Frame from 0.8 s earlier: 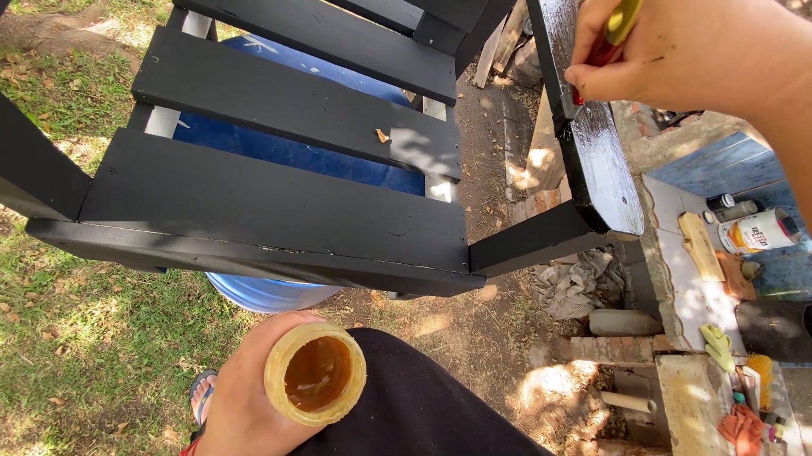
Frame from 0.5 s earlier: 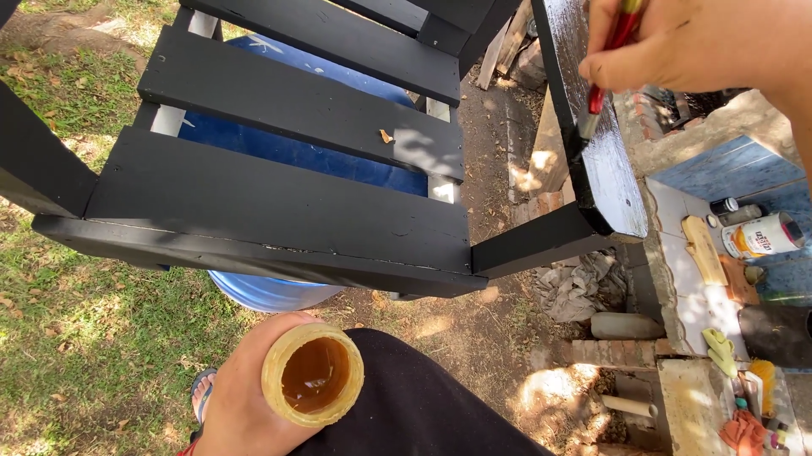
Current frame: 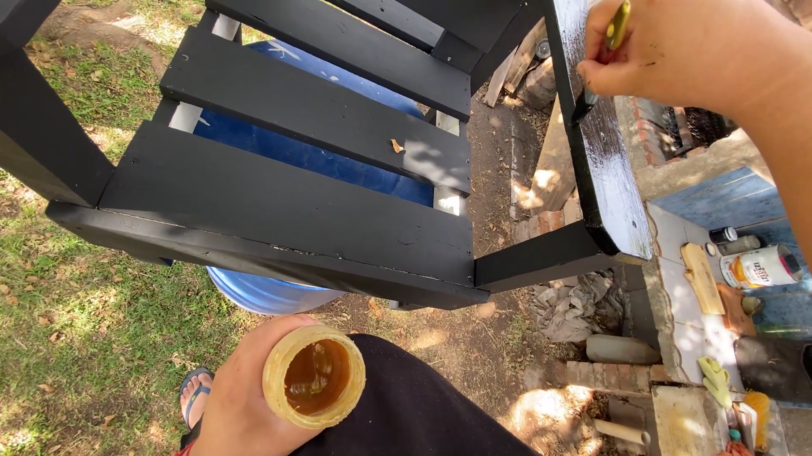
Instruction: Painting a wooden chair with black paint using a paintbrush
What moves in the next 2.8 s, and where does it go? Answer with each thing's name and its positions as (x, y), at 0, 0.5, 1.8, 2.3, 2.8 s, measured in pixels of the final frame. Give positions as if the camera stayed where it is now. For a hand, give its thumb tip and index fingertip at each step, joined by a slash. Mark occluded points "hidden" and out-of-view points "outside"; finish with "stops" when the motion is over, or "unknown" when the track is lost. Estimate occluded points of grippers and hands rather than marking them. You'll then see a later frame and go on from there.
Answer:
small yellowish jar of varnish: (313, 376) (317, 374) (395, 357) (434, 354) (430, 296)
left hand: (343, 400)/(314, 323) (344, 399)/(316, 321) (433, 371)/(406, 319) (466, 367)/(436, 312) (451, 321)/(430, 251)
right hand: (591, 66)/(630, 69) (579, 69)/(600, 79) unknown

